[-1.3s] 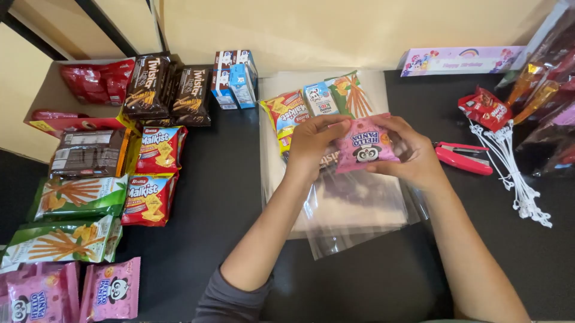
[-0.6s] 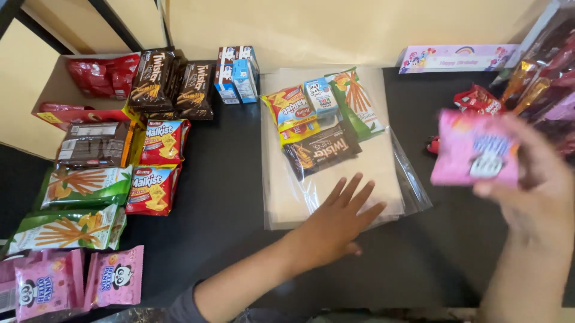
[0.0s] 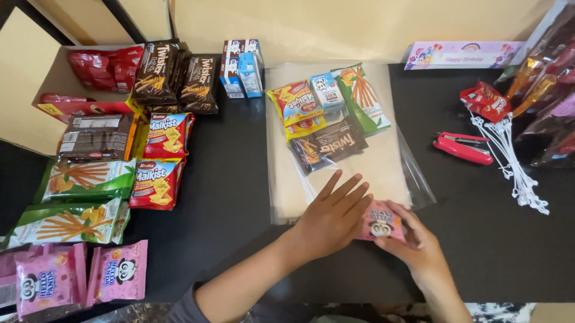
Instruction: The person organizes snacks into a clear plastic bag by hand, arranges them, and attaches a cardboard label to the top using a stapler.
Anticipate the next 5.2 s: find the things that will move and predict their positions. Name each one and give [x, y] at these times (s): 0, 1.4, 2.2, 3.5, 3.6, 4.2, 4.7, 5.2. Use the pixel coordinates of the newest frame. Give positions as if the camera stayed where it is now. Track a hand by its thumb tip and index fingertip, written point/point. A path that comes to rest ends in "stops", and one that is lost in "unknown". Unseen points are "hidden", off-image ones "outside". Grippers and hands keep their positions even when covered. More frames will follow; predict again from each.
pink Hello Panda snack packet: [381, 222] [318, 137] [311, 133] [311, 130] stops
right hand: [378, 242]/[386, 206] [317, 151]/[337, 114] [314, 166]/[323, 136] [335, 160]/[311, 150] [329, 164]/[314, 149] [304, 166]/[300, 143] [310, 162]/[298, 142] [316, 179]/[309, 159]

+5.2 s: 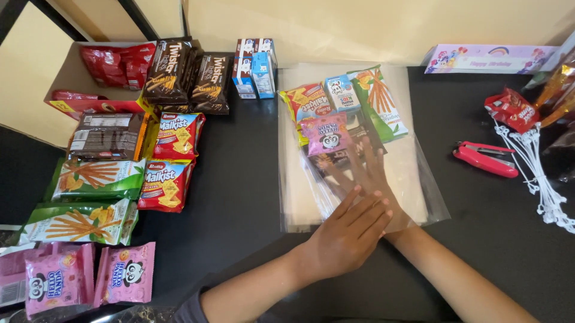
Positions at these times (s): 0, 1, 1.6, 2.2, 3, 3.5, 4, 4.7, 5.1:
red Good Time cookie packet: [511, 109] [511, 109] [511, 109] [511, 109] [516, 109] [520, 99] [386, 172] [377, 222] [385, 226]
clear plastic bag: [359, 158] [361, 156] [361, 155] [364, 156] [371, 156] [370, 154] [364, 156] stops
left hand: [382, 227]/[390, 215] [382, 226]/[391, 214] [382, 228]/[389, 215] [382, 229]/[391, 214] [392, 245]/[398, 223] [385, 234]/[393, 218] [348, 209]/[335, 167] [349, 204]/[352, 190] [355, 218]/[368, 206]
right hand: [328, 186]/[323, 167] [320, 165]/[323, 141] [330, 165]/[322, 150] [356, 175]/[346, 155] [511, 126]/[527, 119] [540, 118]/[555, 117] [405, 196]/[416, 186] [378, 217]/[372, 201] [390, 231]/[396, 203]

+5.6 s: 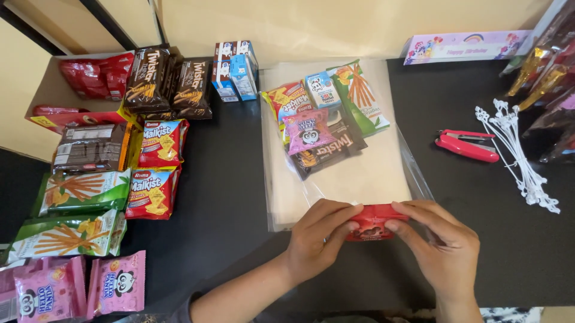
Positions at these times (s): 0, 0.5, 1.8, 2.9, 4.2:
red Good Time cookie packet: [373, 223] [364, 234] [361, 220] [373, 250] [387, 240]
left hand: [353, 225]/[357, 205] [348, 238]/[353, 231] [342, 225]/[348, 217] [361, 246]/[367, 217] [349, 222]/[364, 195]
right hand: [390, 227]/[396, 206] [385, 244]/[393, 228] [385, 226]/[390, 225] [393, 228]/[401, 220] [383, 270]/[393, 215]

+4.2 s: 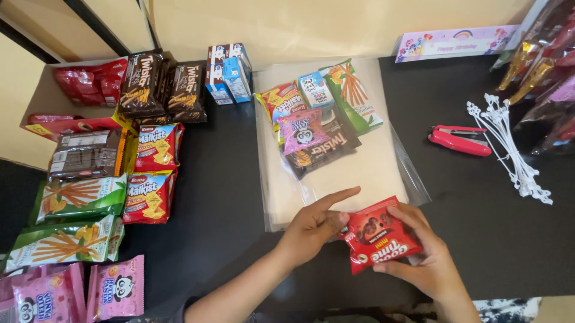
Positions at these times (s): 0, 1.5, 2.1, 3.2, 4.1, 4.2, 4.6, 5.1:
red Good Time cookie packet: [379, 235] [385, 214] [356, 142] [348, 127] [347, 126] [348, 124] [348, 122] [348, 119]
left hand: [343, 219]/[358, 192] [356, 217]/[359, 207] [354, 216]/[362, 204] [369, 232]/[364, 203] [321, 146]/[309, 119] [321, 147]/[310, 118] [323, 148]/[313, 118] [325, 148]/[316, 116]
right hand: [379, 266]/[388, 211] [381, 235]/[400, 194] [345, 155]/[376, 126] [347, 143]/[366, 112] [341, 148]/[366, 116] [346, 140]/[368, 113] [355, 141]/[361, 120] [355, 139]/[359, 123]

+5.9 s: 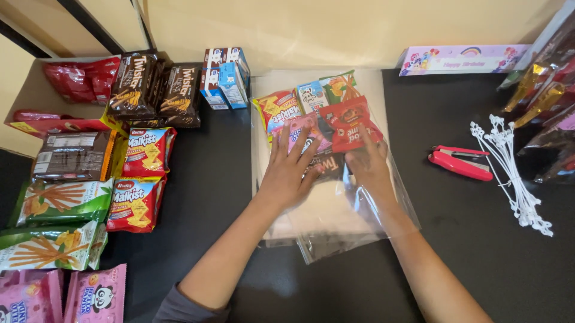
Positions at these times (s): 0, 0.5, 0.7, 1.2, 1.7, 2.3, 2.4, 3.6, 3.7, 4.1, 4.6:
left hand: [322, 168]/[321, 137] [322, 169]/[320, 138] [322, 168]/[320, 138] [321, 169]/[320, 138] [322, 170]/[320, 138] [329, 179]/[322, 137] stops
right hand: [346, 154]/[364, 124] [338, 171]/[363, 137] [331, 173]/[352, 142] [329, 171]/[334, 144] [338, 164]/[354, 130] [336, 170]/[345, 152] [334, 172]/[345, 149] [315, 177]/[334, 154] [315, 175]/[333, 150] [316, 177]/[334, 141] [320, 178]/[330, 143]

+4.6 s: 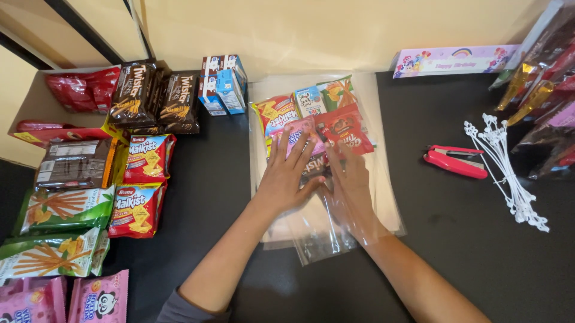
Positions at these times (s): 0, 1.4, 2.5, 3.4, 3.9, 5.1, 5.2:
right hand: [318, 179]/[326, 145] [319, 181]/[330, 143] [321, 180]/[332, 141] [320, 180]/[332, 146] [322, 182]/[335, 146] [336, 197]/[353, 162] [347, 216]/[362, 180]

